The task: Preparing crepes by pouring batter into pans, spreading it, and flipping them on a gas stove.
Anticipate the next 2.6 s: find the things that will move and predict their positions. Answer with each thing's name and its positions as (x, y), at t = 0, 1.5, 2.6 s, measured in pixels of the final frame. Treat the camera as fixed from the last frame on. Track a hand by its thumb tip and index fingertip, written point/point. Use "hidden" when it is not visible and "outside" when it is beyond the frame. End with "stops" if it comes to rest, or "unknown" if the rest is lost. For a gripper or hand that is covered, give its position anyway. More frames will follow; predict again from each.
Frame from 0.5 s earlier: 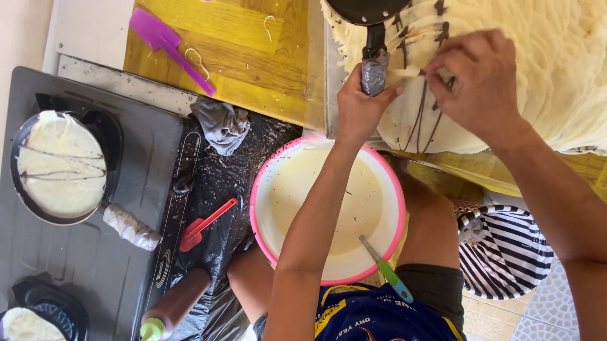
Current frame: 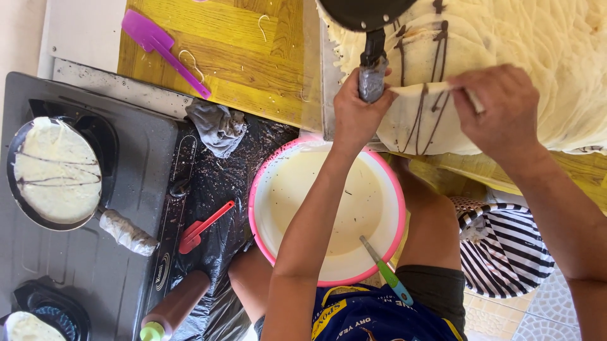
black frying pan with wrapped handle: (366, 11) (260, 286) outside
chocolate sauce squeeze bottle with green cap: (176, 305) (282, 331) (163, 317)
left hand: (393, 92)/(385, 71) outside outside
right hand: (449, 84)/(450, 81) outside/(286, 297) (176, 328)/(158, 302)

